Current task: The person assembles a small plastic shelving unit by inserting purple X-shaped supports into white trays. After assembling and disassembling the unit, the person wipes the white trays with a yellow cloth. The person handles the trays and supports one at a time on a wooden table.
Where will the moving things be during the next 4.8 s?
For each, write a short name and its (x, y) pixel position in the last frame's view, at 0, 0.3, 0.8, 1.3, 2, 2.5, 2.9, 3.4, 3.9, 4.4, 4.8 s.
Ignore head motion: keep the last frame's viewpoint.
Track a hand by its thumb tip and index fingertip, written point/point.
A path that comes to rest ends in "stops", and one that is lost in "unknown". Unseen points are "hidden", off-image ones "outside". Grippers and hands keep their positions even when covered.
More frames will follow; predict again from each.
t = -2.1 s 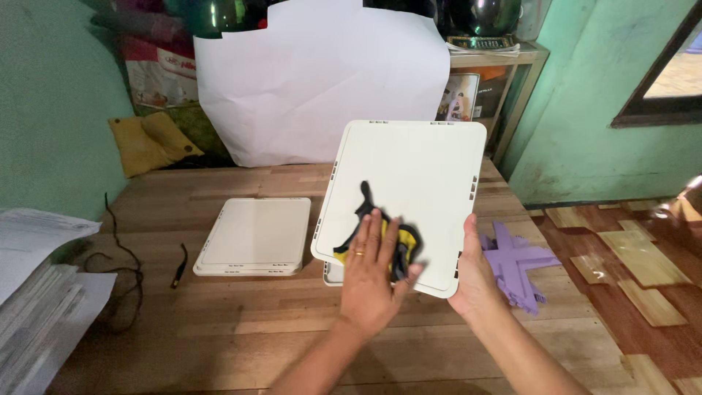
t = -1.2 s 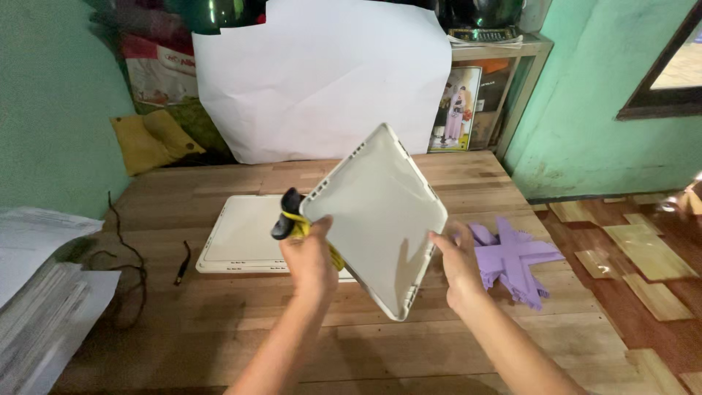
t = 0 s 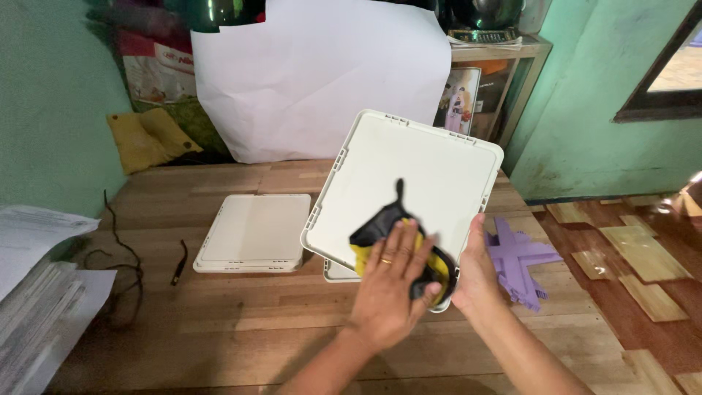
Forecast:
yellow and black cloth: (403, 248) (404, 245) (355, 220) (388, 219) (347, 221) (417, 254) (353, 219) (337, 243) (321, 259) (324, 270) (323, 273)
white square plastic tray: (403, 205) (393, 202) (390, 213) (348, 253) (392, 222) (402, 212) (424, 201) (433, 198) (390, 210) (373, 223) (368, 225)
left hand: (440, 288)/(429, 237) (441, 284)/(433, 226) (382, 229)/(349, 193) (409, 235)/(407, 194) (359, 232)/(348, 197) (433, 285)/(452, 243) (370, 225)/(356, 193) (344, 235)/(331, 227) (319, 245)/(314, 243) (325, 268)/(317, 255) (324, 267)/(317, 258)
right hand: (483, 216)/(446, 210) (476, 217)/(439, 214) (469, 217)/(431, 213) (432, 240)/(405, 248) (476, 215)/(440, 214) (475, 217)/(440, 217) (491, 205)/(457, 201) (503, 197)/(475, 197) (431, 245)/(436, 236) (418, 259)/(420, 249) (414, 260)/(418, 249)

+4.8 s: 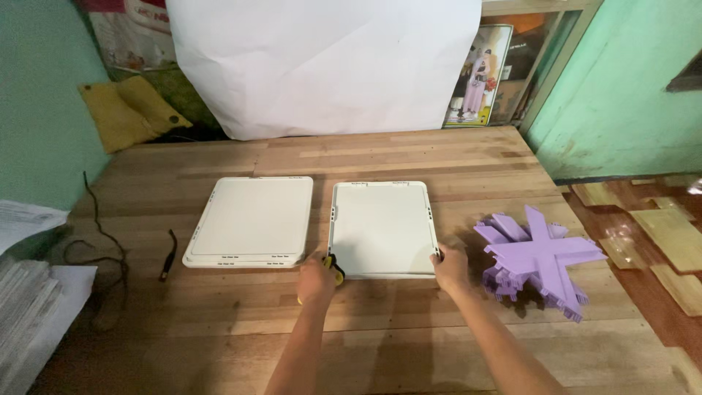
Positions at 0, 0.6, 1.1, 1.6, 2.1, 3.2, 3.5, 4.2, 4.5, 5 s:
yellow and black cloth: (330, 272) (307, 280) (295, 276) (291, 279) (291, 284) (276, 267) (284, 254) (358, 206) (399, 207) (442, 225)
white square plastic tray: (250, 218) (250, 218) (252, 224) (252, 223) (248, 228) (266, 215) (333, 180) (427, 203) (411, 202) (402, 192)
left hand: (331, 265)/(323, 256) (306, 268)/(292, 250) (289, 261)/(264, 277) (283, 265)/(269, 285) (281, 270)/(272, 289) (269, 250)/(261, 248) (289, 235)/(283, 219) (350, 197)/(329, 159) (415, 216)/(380, 169) (458, 256)/(469, 203)
right hand: (431, 255)/(435, 243) (435, 258)/(451, 243) (434, 256)/(450, 242) (419, 252)/(427, 232) (321, 295)/(311, 272) (300, 253)/(301, 262) (424, 199)/(419, 209) (517, 212)/(471, 211) (501, 211)/(458, 199) (506, 211)/(454, 203)

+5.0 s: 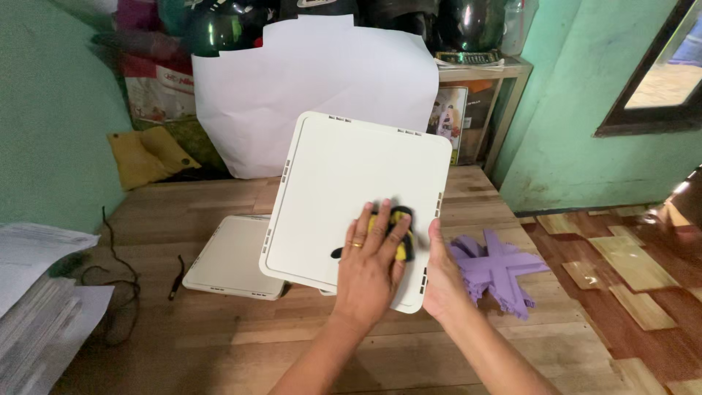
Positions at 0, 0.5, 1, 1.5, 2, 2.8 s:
yellow and black cloth: (387, 233) (354, 231) (388, 225) (308, 183) (319, 205) (337, 196)
white square plastic tray: (358, 208) (369, 211) (336, 237) (329, 252) (381, 208) (362, 220)
left hand: (401, 257)/(405, 215) (370, 246)/(357, 208) (411, 248)/(403, 201) (324, 195)/(315, 159) (333, 217)/(319, 185) (355, 212)/(345, 175)
right hand: (439, 223)/(404, 220) (449, 219)/(415, 217) (432, 242)/(397, 242) (414, 250)/(391, 261) (458, 213)/(428, 217) (446, 221)/(411, 223)

